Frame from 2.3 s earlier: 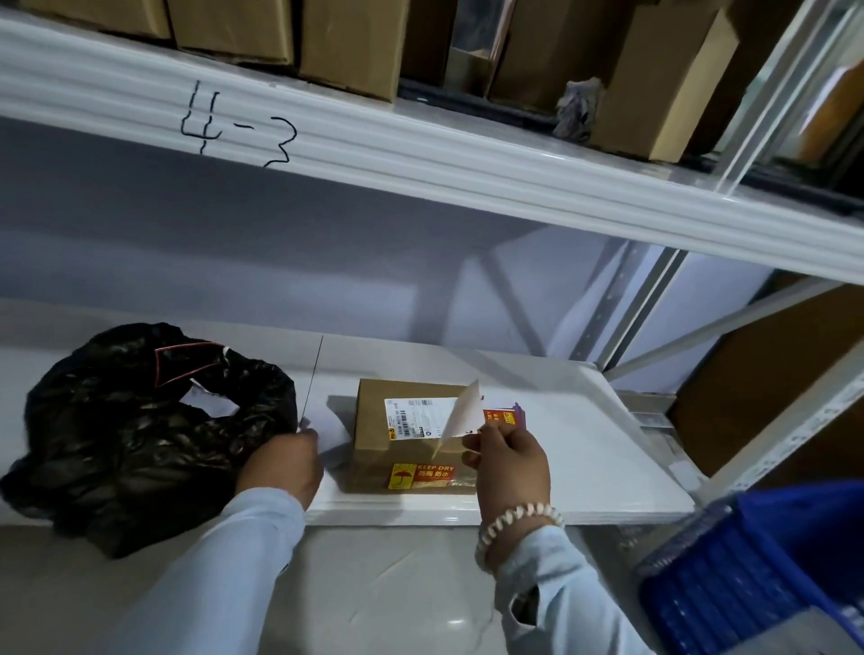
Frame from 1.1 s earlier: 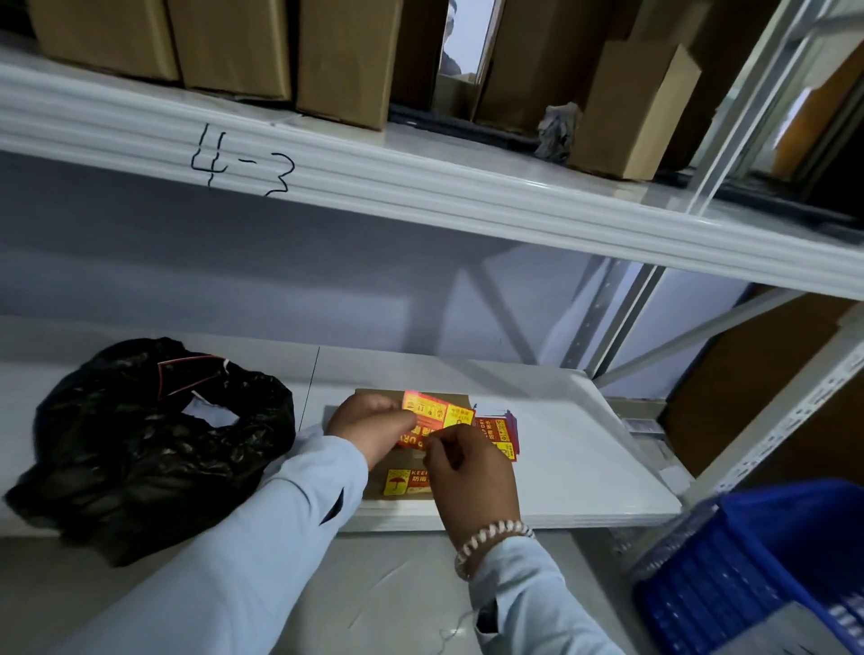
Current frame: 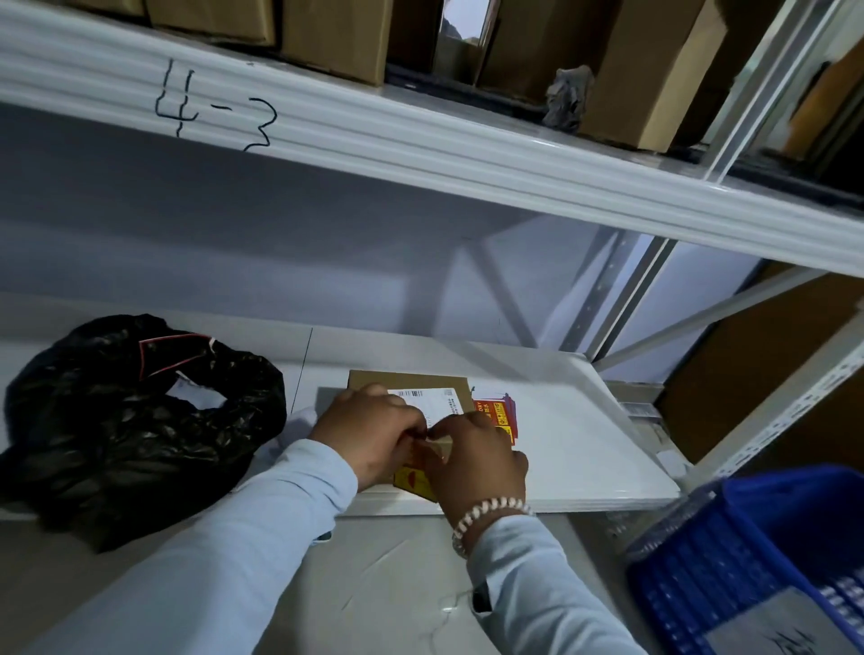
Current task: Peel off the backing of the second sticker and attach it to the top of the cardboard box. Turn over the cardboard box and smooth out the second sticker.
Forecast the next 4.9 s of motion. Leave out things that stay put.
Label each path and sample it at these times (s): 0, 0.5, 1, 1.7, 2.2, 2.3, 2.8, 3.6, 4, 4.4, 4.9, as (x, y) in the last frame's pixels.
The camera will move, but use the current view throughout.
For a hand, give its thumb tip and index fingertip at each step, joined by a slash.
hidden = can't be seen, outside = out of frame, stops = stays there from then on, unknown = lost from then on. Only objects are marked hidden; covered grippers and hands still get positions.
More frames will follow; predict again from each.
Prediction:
brown cardboard box with white shipping label: (410, 419) (409, 427) (409, 420) (381, 397) (389, 444) (390, 440) (448, 369) (369, 386) (385, 382) stops
red and yellow KEEP DRY sticker: (423, 466) (474, 372) (514, 366) (515, 330) (523, 355) (528, 362) (630, 396) (438, 396) (434, 387) (438, 384) (444, 386)
left hand: (416, 434)/(426, 424) (373, 396)/(359, 380) (370, 423)/(361, 429) (343, 358)/(307, 351) (355, 347)/(337, 331) (361, 320)/(324, 325) (394, 365)/(401, 393) (317, 340)/(334, 386) (334, 336)/(357, 393) (334, 339)/(356, 392) (342, 341)/(366, 394)
right hand: (424, 442)/(434, 427) (486, 414)/(492, 385) (460, 411)/(504, 376) (477, 396)/(506, 353) (445, 409)/(510, 357) (448, 403)/(516, 366) (488, 353)/(611, 395) (441, 410)/(474, 383) (430, 395)/(467, 369) (433, 389)/(475, 368) (435, 393)/(481, 373)

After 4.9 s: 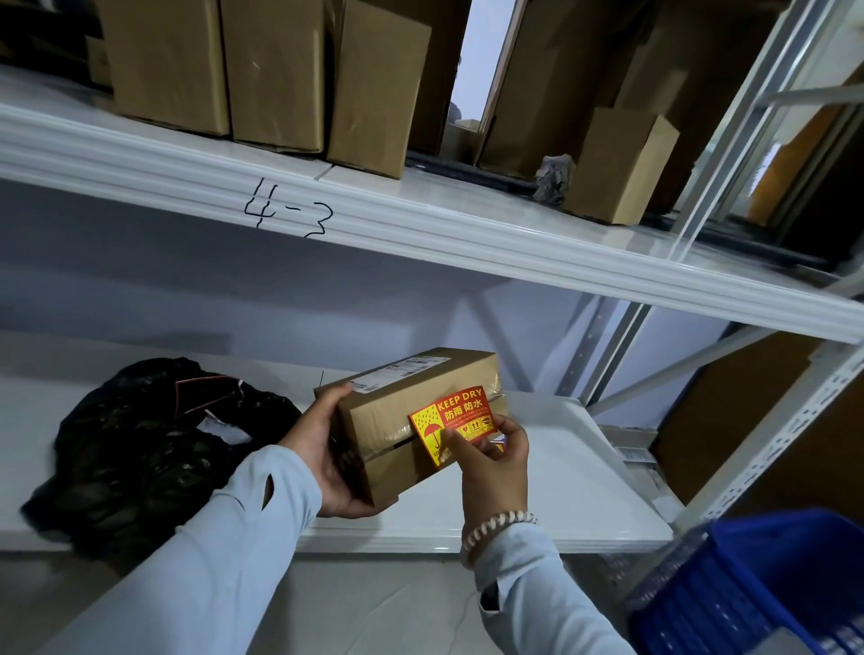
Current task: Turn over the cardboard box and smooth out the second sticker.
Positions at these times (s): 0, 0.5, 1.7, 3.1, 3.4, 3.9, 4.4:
brown cardboard box with white shipping label: (409, 423) (411, 425) (419, 422) (404, 407) (390, 400) (372, 401) (437, 417)
red and yellow KEEP DRY sticker: (452, 424) (454, 427) (460, 441) (449, 414) (443, 396) hidden hidden
left hand: (366, 384)/(384, 430) (369, 385)/(386, 429) (384, 388)/(389, 422) (374, 387)/(381, 418) (370, 375)/(383, 413) (394, 394)/(379, 423) (379, 386)/(340, 434)
right hand: (445, 430)/(483, 413) (444, 431)/(483, 417) (430, 429)/(484, 429) (439, 418)/(469, 389) (426, 427)/(433, 406) (414, 417)/(398, 448) (457, 427)/(443, 436)

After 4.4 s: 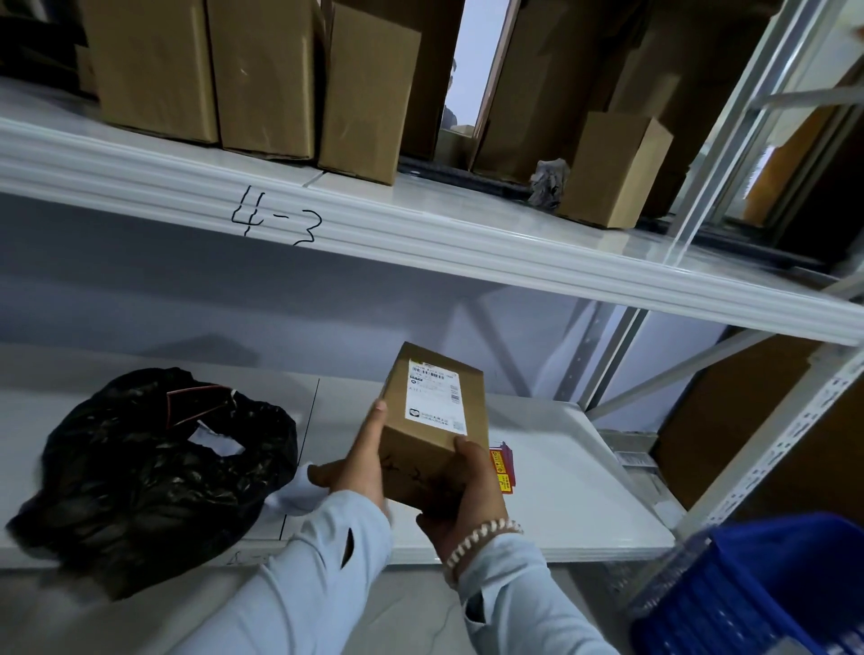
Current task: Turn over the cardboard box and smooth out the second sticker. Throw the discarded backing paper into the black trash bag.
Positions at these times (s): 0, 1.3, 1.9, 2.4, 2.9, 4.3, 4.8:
brown cardboard box with white shipping label: (432, 425) (416, 448) (428, 470) (426, 479) (431, 473) stops
white backing paper: (294, 494) (294, 494) (294, 494) (294, 494) (328, 490) (295, 482) (298, 474)
left hand: (372, 395)/(335, 444) (350, 424)/(331, 434) (375, 454)/(368, 481) (382, 492)/(378, 503) (319, 490)/(333, 485) (275, 510)/(277, 510) (300, 483)/(308, 496)
right hand: (453, 436)/(439, 445) (498, 448)/(477, 457) (498, 472)/(485, 460) (494, 484)/(484, 473) (501, 453)/(505, 442) (323, 501)/(319, 498) (321, 488)/(326, 482)

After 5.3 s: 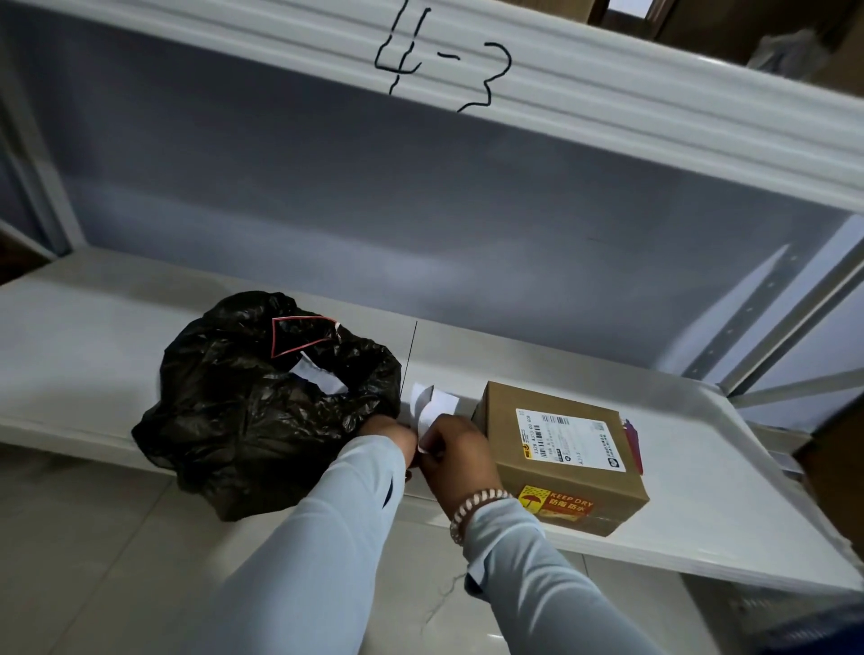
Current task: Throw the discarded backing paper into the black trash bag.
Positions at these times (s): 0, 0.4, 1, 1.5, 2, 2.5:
white backing paper: (419, 405) (440, 353) (273, 330) (252, 331) (265, 362) hidden
white backing paper with red edge: (437, 409) (499, 359) (355, 345) hidden hidden hidden
left hand: (411, 441)/(420, 444) (408, 356)/(412, 344) (286, 351)/(282, 366) (277, 362)/(267, 340) (271, 369)/(250, 358) (291, 352)/(268, 332)
right hand: (429, 454)/(426, 451) (494, 373)/(500, 376) (364, 350)/(360, 351) (282, 348)/(279, 351) (302, 385)/(305, 389) (297, 360)/(310, 371)

